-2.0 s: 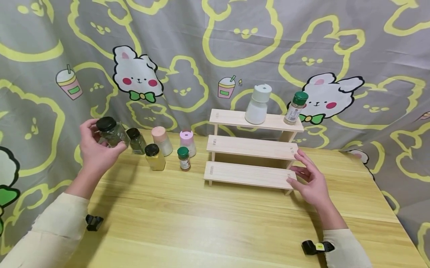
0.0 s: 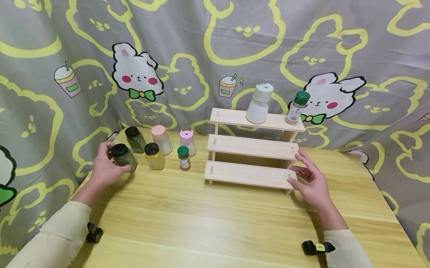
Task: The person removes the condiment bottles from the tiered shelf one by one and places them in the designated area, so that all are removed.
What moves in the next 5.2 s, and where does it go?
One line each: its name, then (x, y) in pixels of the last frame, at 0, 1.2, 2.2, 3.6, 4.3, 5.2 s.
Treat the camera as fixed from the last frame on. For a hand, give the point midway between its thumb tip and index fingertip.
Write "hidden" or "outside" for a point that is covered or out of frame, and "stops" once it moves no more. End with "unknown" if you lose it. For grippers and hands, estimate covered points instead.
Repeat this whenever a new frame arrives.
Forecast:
left hand: (121, 157) (118, 149) (123, 110) (179, 95) (208, 94) (240, 95)

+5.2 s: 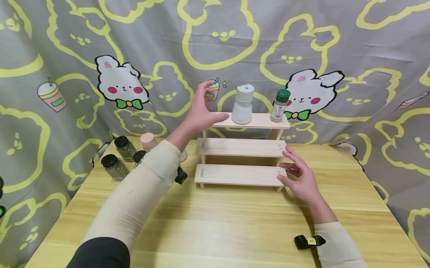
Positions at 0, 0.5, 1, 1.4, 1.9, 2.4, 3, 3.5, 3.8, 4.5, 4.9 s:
white shaker bottle with pale mint lid: (243, 105) (243, 105) (243, 105) (243, 104) (243, 104) (243, 104) (238, 100) (227, 97) (219, 98) (196, 105) (187, 111)
left hand: (221, 97) (233, 100) (241, 101) (244, 102) (244, 103) (244, 103) (239, 100) (227, 97) (219, 98) (196, 106) (187, 111)

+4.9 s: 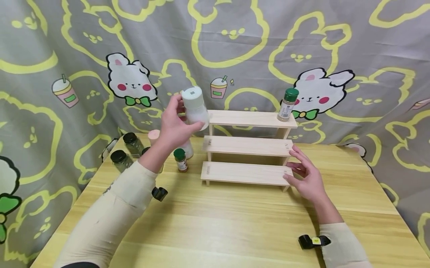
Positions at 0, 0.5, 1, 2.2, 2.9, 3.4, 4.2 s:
white shaker bottle with pale mint lid: (196, 109) (187, 116) (179, 125) (169, 156) (170, 164) (171, 173) (173, 180)
left hand: (196, 109) (187, 116) (180, 126) (169, 158) (170, 166) (170, 174) (173, 182)

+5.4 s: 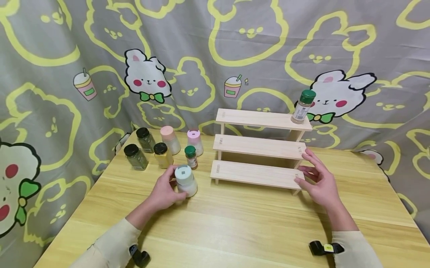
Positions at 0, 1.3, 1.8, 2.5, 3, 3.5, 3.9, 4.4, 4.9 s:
left hand: (185, 182) (194, 147) (210, 136) (238, 120) (253, 112) (269, 106) (286, 105) (303, 103) (307, 103)

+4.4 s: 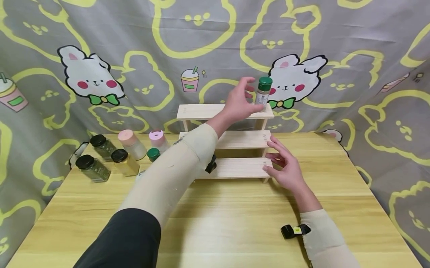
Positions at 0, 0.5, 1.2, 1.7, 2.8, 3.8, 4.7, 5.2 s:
green-capped spice bottle with white label: (263, 94) (262, 94) (238, 93) (189, 95) (105, 130) (105, 179) (113, 188) (113, 189)
left hand: (261, 92) (266, 92) (242, 91) (191, 93) (106, 129) (105, 179) (110, 187) (111, 190)

